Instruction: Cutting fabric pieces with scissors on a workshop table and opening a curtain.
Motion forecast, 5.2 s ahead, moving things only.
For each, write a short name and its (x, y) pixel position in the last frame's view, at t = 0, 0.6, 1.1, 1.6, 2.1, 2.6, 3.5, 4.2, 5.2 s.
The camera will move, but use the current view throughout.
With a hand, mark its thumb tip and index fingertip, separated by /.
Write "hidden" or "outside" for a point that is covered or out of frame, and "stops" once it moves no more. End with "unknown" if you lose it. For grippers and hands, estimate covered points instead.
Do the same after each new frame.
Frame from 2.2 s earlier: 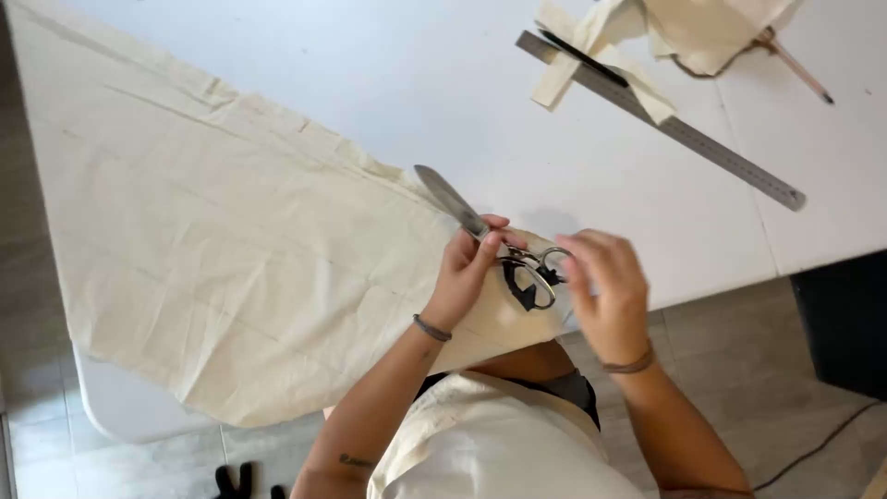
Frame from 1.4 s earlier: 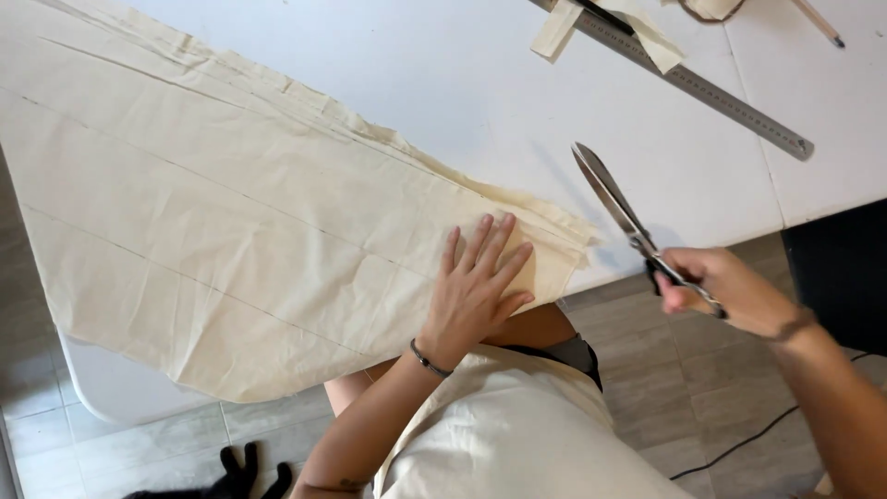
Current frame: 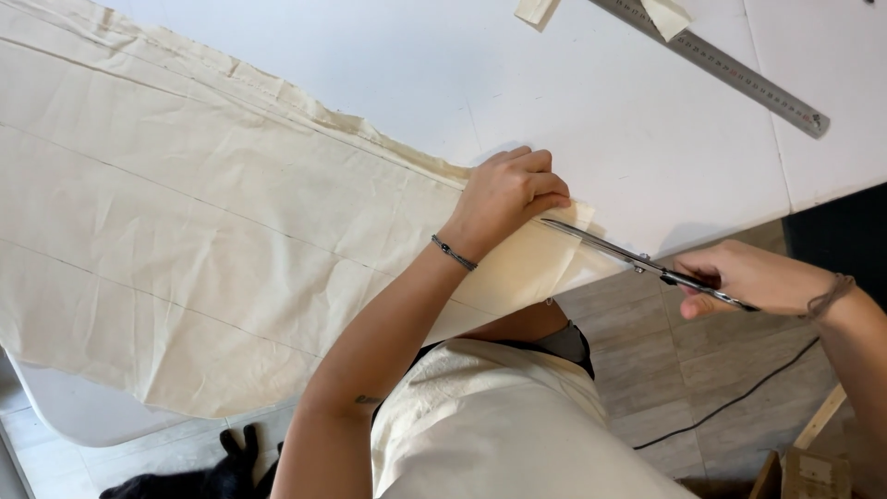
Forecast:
large metal scissors: (643, 263) (637, 265) (635, 265) (627, 260) (630, 265) (621, 258) (614, 259) stops
large cream fabric piece: (243, 222) (263, 220) (260, 224) (256, 219) (258, 225) (258, 225) (258, 225) (258, 225) (241, 225)
left hand: (570, 196)/(559, 199) (570, 196)/(560, 199) (570, 195)/(559, 201) (573, 197)/(565, 198) (542, 216)/(519, 162) (517, 306)/(492, 227) (538, 296)/(517, 220) (525, 285)/(508, 218) (549, 195)/(523, 192)
right hand: (667, 313)/(709, 296) (664, 318)/(709, 295) (662, 321)/(712, 293) (653, 314)/(701, 287) (652, 318)/(703, 300) (648, 312)/(691, 287) (642, 318)/(684, 286) stops

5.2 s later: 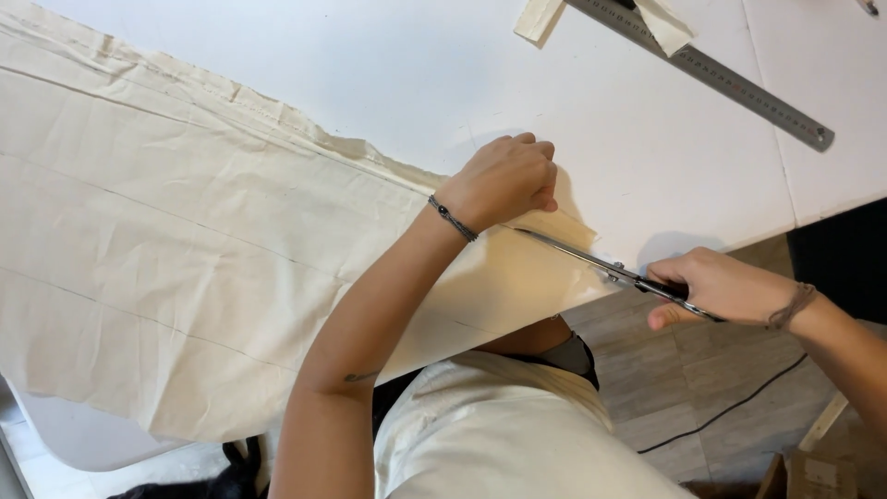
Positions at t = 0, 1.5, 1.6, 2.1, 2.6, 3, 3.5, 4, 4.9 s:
large metal scissors: (615, 272) (599, 269) (597, 268) (594, 271) (599, 273) (592, 272) (594, 275) (595, 278) (586, 281)
left hand: (552, 206)/(526, 203) (556, 213)/(532, 207) (557, 212)/(532, 207) (557, 213)/(530, 209) (521, 204)/(493, 203) (525, 201)/(492, 198) (526, 202)/(493, 199) (527, 203)/(491, 196) (468, 296)/(451, 230)
right hand: (644, 324)/(686, 296) (630, 324)/(668, 296) (627, 326)/(666, 296) (621, 325)/(663, 297) (647, 313)/(662, 313) (621, 326)/(654, 310) (622, 331)/(666, 307) (628, 333)/(666, 310) (620, 335)/(659, 308)

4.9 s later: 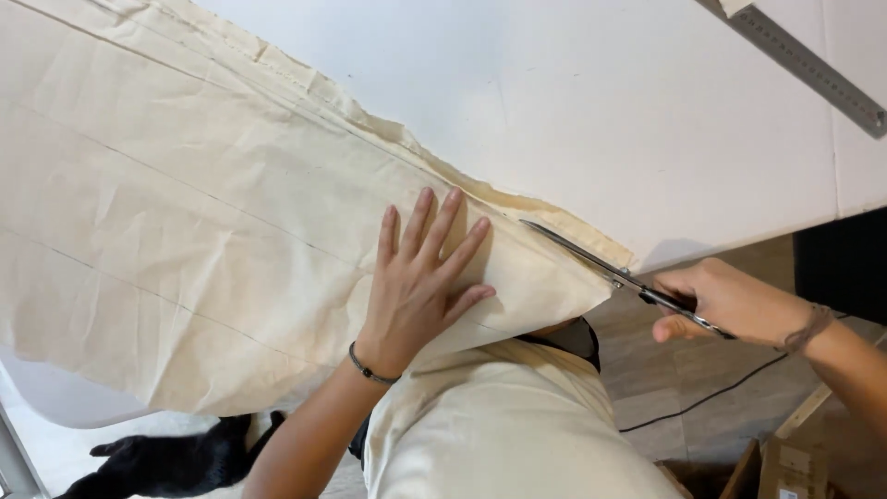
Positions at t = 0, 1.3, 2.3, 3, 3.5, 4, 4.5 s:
large metal scissors: (618, 276) (610, 271) (595, 265) (596, 266) (593, 268) (587, 264) (579, 255)
left hand: (500, 288)/(489, 218) (503, 295)/(498, 226) (511, 290)/(501, 221) (512, 291)/(506, 220) (510, 292)/(508, 218) (509, 303)/(473, 222) (509, 309)/(480, 225)
right hand: (652, 336)/(694, 309) (632, 336)/(678, 309) (620, 332)/(661, 301) (619, 329)/(662, 303) (616, 323)/(655, 315) (606, 325)/(644, 311) (600, 318)/(633, 300)

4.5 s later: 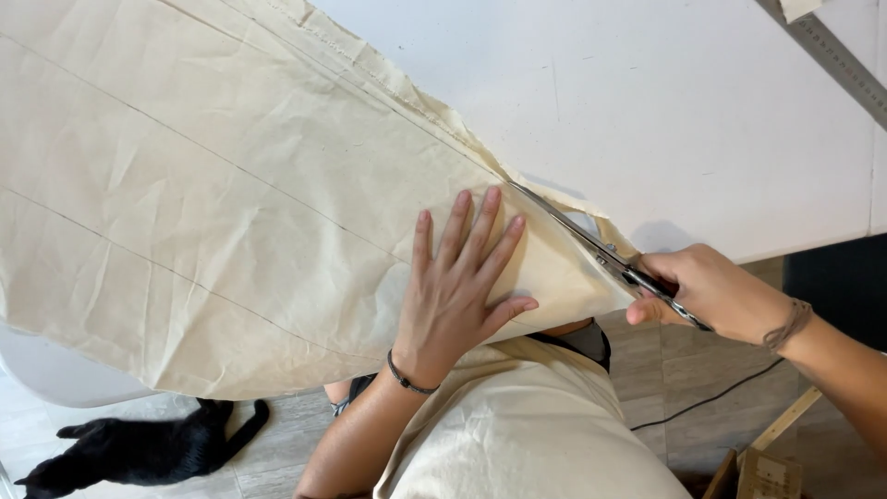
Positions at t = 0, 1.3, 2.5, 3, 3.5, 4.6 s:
large metal scissors: (607, 255) (717, 219) hidden hidden hidden hidden
left hand: (545, 305)/(522, 215) (559, 286)/(533, 202) unknown
right hand: (626, 320)/(661, 304) (766, 304)/(767, 245) unknown

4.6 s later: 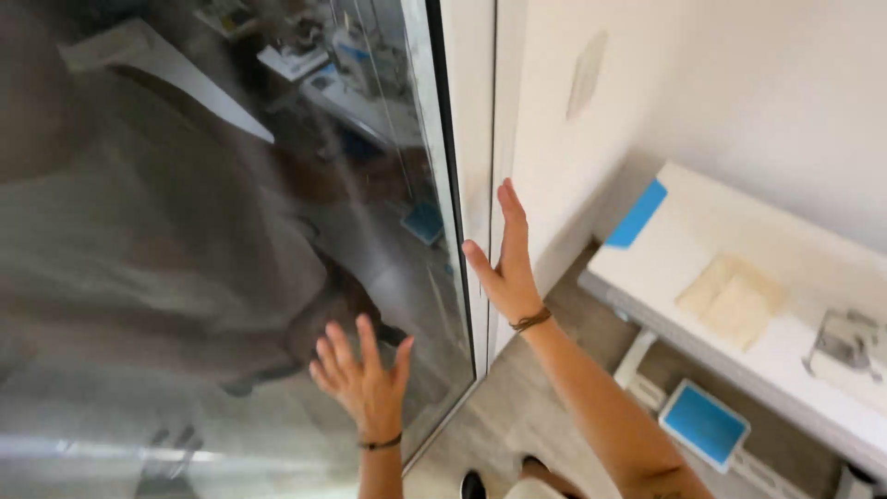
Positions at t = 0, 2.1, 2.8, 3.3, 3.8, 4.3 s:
sliding glass door: (243, 236) outside outside outside outside outside
dark gray curtain: (222, 208) (204, 213) (286, 240) (322, 206) (344, 177) (283, 193)
left hand: (415, 344)/(372, 322) (232, 493)/outside (253, 476)/outside (256, 477)/outside (253, 479)/outside (269, 473)/outside
right hand: (471, 247)/(503, 193) (238, 222)/(199, 174) (325, 163)/(303, 142) (343, 134)/(338, 113) (320, 129)/(334, 95) (224, 460)/(185, 421)

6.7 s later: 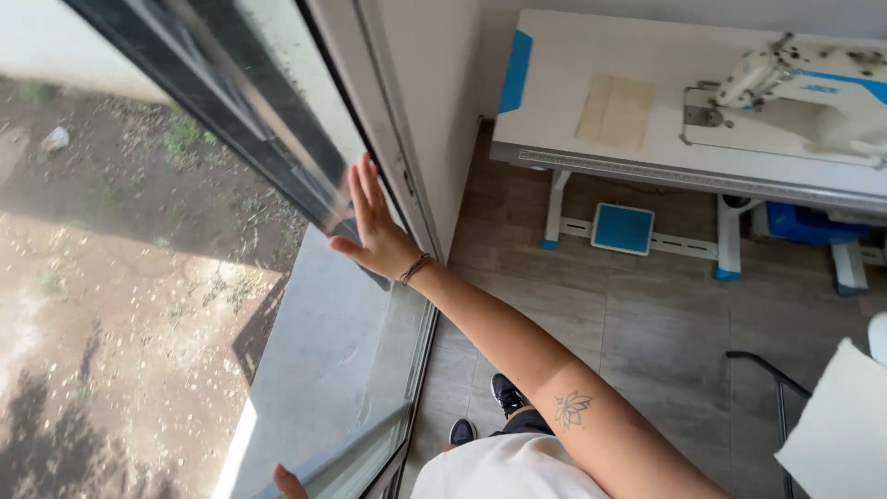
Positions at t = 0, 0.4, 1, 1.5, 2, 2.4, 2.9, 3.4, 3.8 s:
sliding glass door: (208, 236) (259, 240) stops
right hand: (326, 246)/(348, 171) (453, 327)/(454, 297) outside outside outside outside outside outside outside

